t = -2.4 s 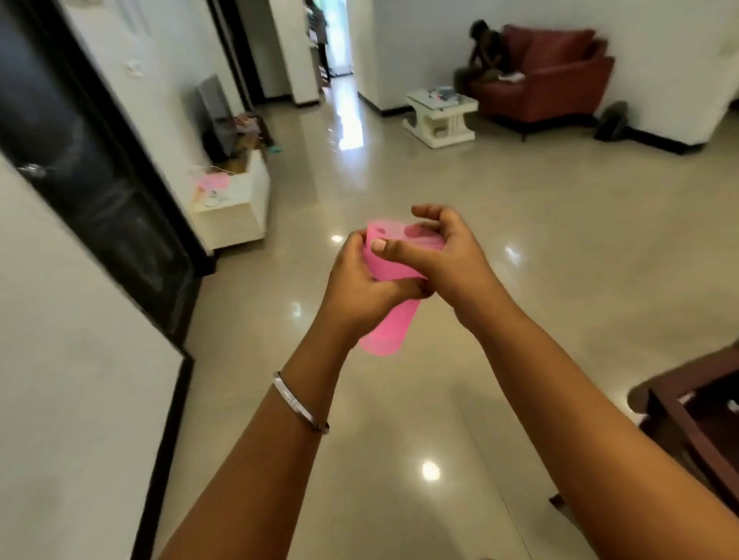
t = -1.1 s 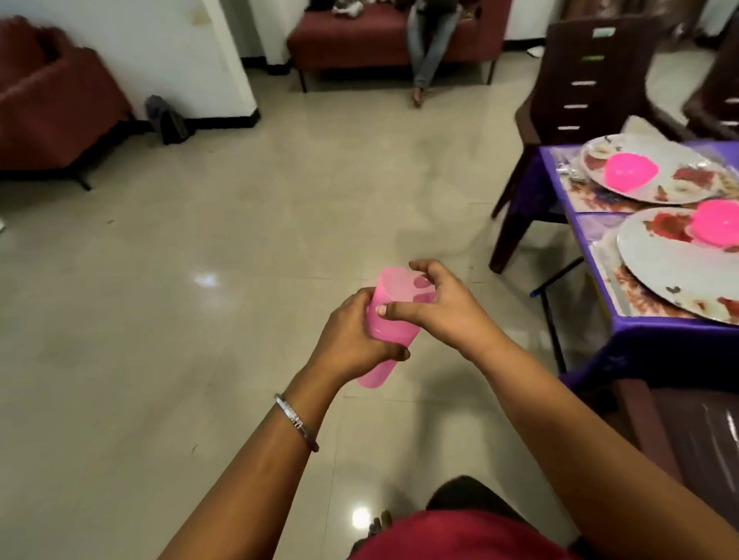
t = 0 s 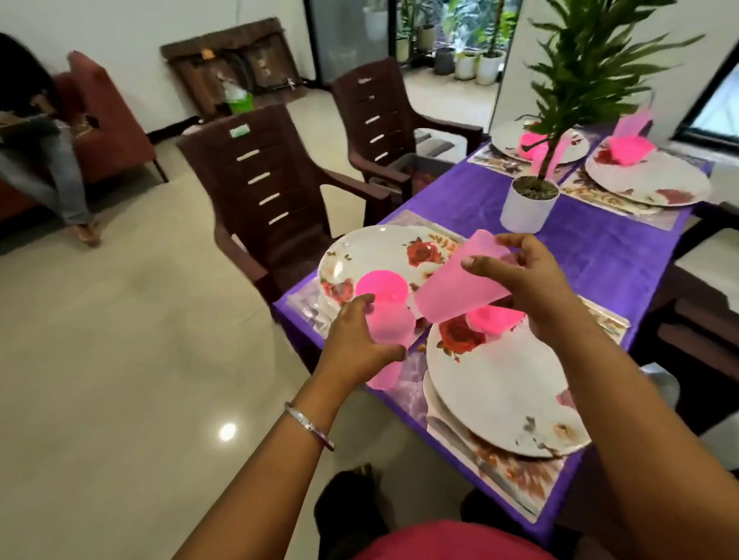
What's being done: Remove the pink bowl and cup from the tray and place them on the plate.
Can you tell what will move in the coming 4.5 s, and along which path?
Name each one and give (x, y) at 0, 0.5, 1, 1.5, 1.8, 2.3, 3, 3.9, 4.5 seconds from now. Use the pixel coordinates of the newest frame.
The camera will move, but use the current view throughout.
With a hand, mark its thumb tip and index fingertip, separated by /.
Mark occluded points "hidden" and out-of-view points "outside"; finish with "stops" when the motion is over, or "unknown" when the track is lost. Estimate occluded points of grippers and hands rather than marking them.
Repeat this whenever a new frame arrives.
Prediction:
translucent pink cup: (464, 278) (536, 219) (534, 252) (518, 246) (527, 253) stops
translucent pink cup: (388, 343) (415, 241) (428, 239) (418, 244) (394, 284) (382, 312) (383, 309) (357, 334) (357, 334)
left hand: (407, 350)/(375, 293) (426, 249)/(413, 205) (439, 248)/(431, 204) (429, 252)/(415, 210) (405, 296)/(392, 246) (391, 334)/(376, 285) (410, 324)/(375, 269) (212, 454)/(197, 378) (124, 245)/(104, 190)
right hand: (461, 260)/(490, 236) (518, 197)/(568, 189) (511, 235)/(561, 225) (491, 227)/(537, 203) (454, 243)/(481, 219) (432, 282)/(459, 256) (456, 303)/(483, 269) (342, 396)/(386, 343) (228, 227)/(253, 181)

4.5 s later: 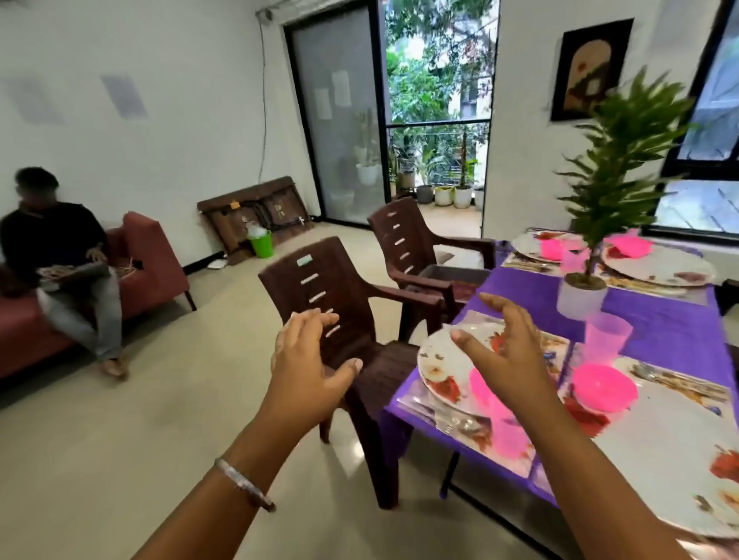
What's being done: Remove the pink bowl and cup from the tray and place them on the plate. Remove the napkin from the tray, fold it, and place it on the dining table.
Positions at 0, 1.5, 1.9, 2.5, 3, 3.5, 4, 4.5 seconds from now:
left hand: (358, 356)/(338, 314) (255, 215)/(258, 201) (278, 203)/(283, 195) (324, 185)/(329, 179) (381, 175)/(387, 170) (434, 168)/(440, 164) (461, 194)/(467, 195) (479, 240)/(484, 244)
right hand: (456, 330)/(477, 293) (263, 216)/(275, 209) (290, 208)/(301, 203) (329, 189)/(337, 184) (385, 177)/(393, 173) (431, 176)/(439, 174) (451, 196)/(457, 200) (459, 225)/(460, 232)

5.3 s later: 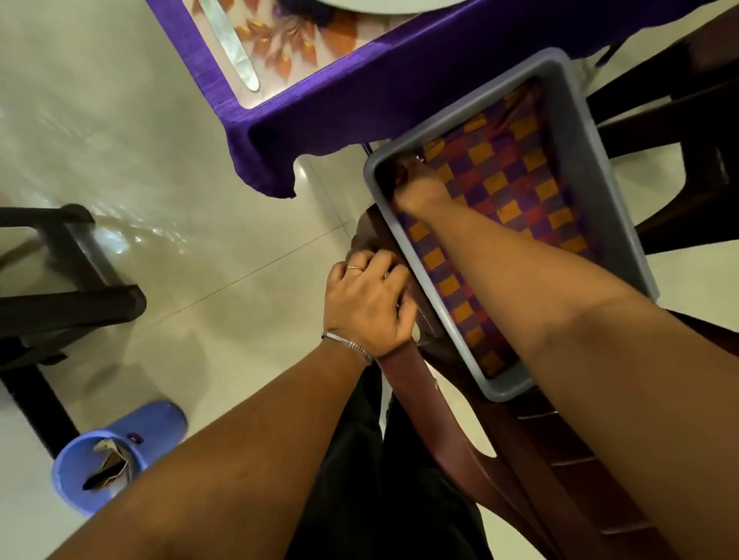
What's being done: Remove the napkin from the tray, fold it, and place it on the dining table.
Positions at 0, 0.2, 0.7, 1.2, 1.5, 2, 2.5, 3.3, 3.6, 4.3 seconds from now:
checkered cloth napkin: (497, 208) (497, 208) (497, 208) (497, 208) (497, 208) (507, 259) (580, 326) hidden hidden hidden
left hand: (406, 294)/(396, 285) (407, 292)/(400, 283) (406, 292)/(401, 283) (407, 290)/(402, 283) (406, 288)/(399, 282) (404, 286)/(399, 279) (600, 412)/(496, 250) unknown
right hand: (401, 178)/(399, 166) (402, 190)/(402, 164) (426, 184)/(419, 147) (436, 187)/(434, 141) (436, 189)/(428, 171) (460, 206)/(449, 192) (630, 307)/(606, 273) unknown

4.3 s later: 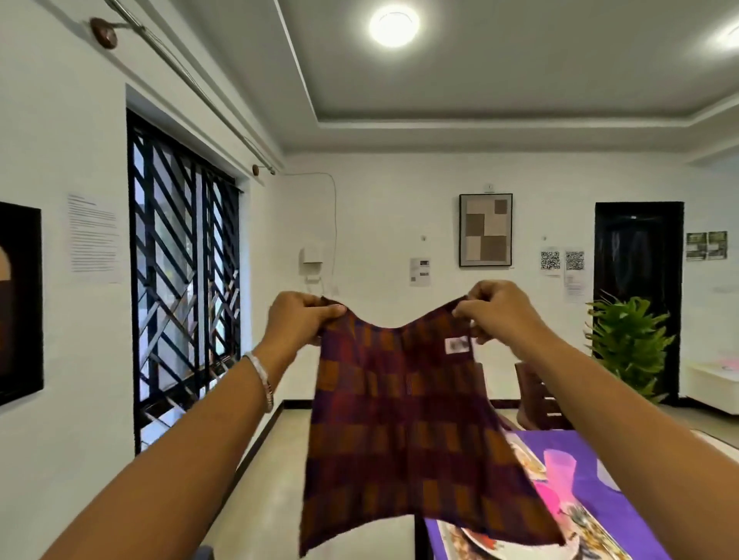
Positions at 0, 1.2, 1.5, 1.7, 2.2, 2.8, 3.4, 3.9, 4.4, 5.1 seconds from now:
checkered cloth napkin: (410, 421) (456, 446) (469, 452) (458, 451) (396, 431) (424, 428) (495, 457) (499, 399) (498, 430) (484, 466)
left hand: (343, 310)/(334, 315) (423, 302)/(443, 310) (426, 302)/(447, 308) (428, 300)/(449, 308) (384, 275)/(391, 299) (355, 309)/(361, 332) (432, 291)/(452, 319) (419, 390)/(416, 393) (395, 347)/(383, 344) (469, 354)/(481, 357)
right hand: (460, 312)/(467, 312) (434, 310)/(434, 301) (441, 308)/(441, 306) (440, 304)/(444, 302) (459, 355)/(471, 356) (476, 340)/(457, 338) (449, 320)/(454, 318) (525, 293)/(529, 294) (568, 352)/(584, 345) (467, 368)/(476, 362)

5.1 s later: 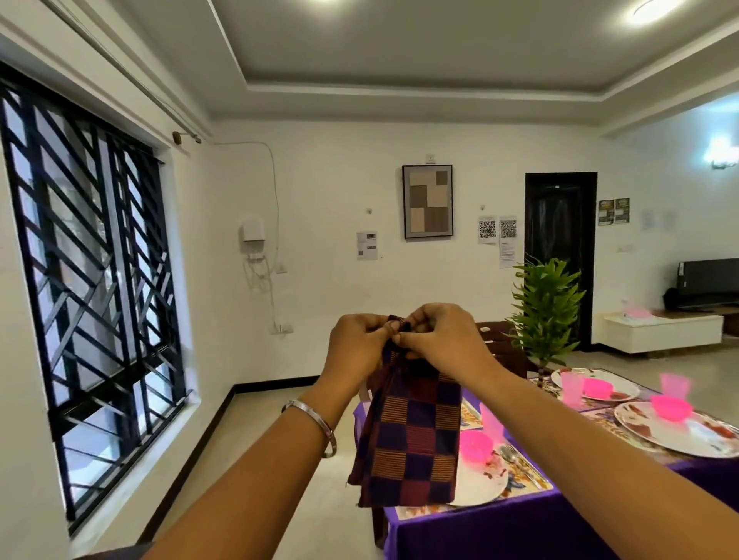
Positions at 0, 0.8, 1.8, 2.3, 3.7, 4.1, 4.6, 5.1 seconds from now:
checkered cloth napkin: (410, 427) (375, 407) (389, 380) (364, 383) (255, 372) (263, 375) (353, 377) (441, 381)
left hand: (396, 322)/(407, 323) (357, 300)/(367, 311) (354, 308)/(367, 339) (336, 359)/(349, 352) (212, 354)/(213, 353) (213, 339)/(247, 360) (340, 381)/(335, 367) (417, 380)/(423, 376)
right hand: (394, 335)/(402, 329) (395, 340)/(413, 333) (379, 349)/(374, 339) (368, 370)/(388, 351) (296, 347)/(286, 348) (304, 367)/(287, 362) (356, 377)/(363, 375) (458, 373)/(462, 362)

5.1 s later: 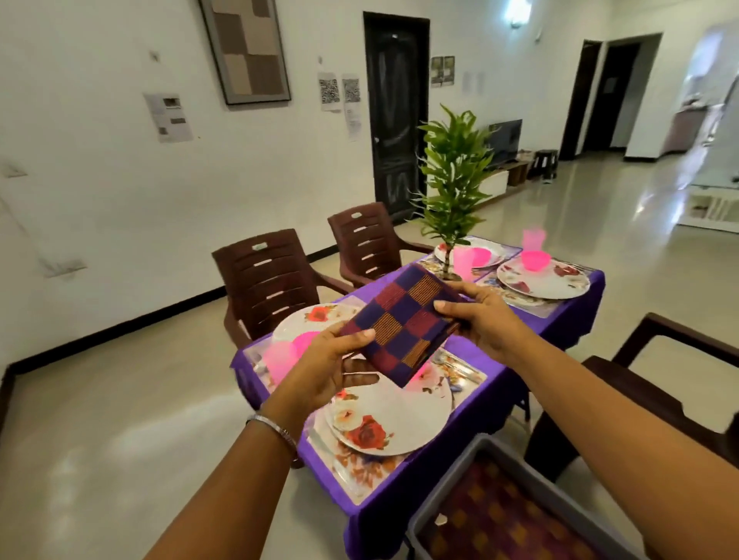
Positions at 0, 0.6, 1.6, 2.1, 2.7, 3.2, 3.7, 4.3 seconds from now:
checkered cloth napkin: (404, 323) (475, 317) (490, 341) (488, 342) (488, 342) hidden hidden hidden
checkered cloth napkin: (508, 517) (508, 517) (508, 517) (508, 517) (508, 517) (543, 556) (547, 558) outside
left hand: (378, 339)/(378, 326) (458, 323)/(455, 314) (463, 347)/(474, 341) (490, 360)/(500, 355) (530, 550)/(543, 542) outside outside outside
right hand: (435, 309)/(432, 288) (481, 330)/(492, 304) (493, 354)/(507, 341) (511, 367)/(518, 362) outside outside outside outside

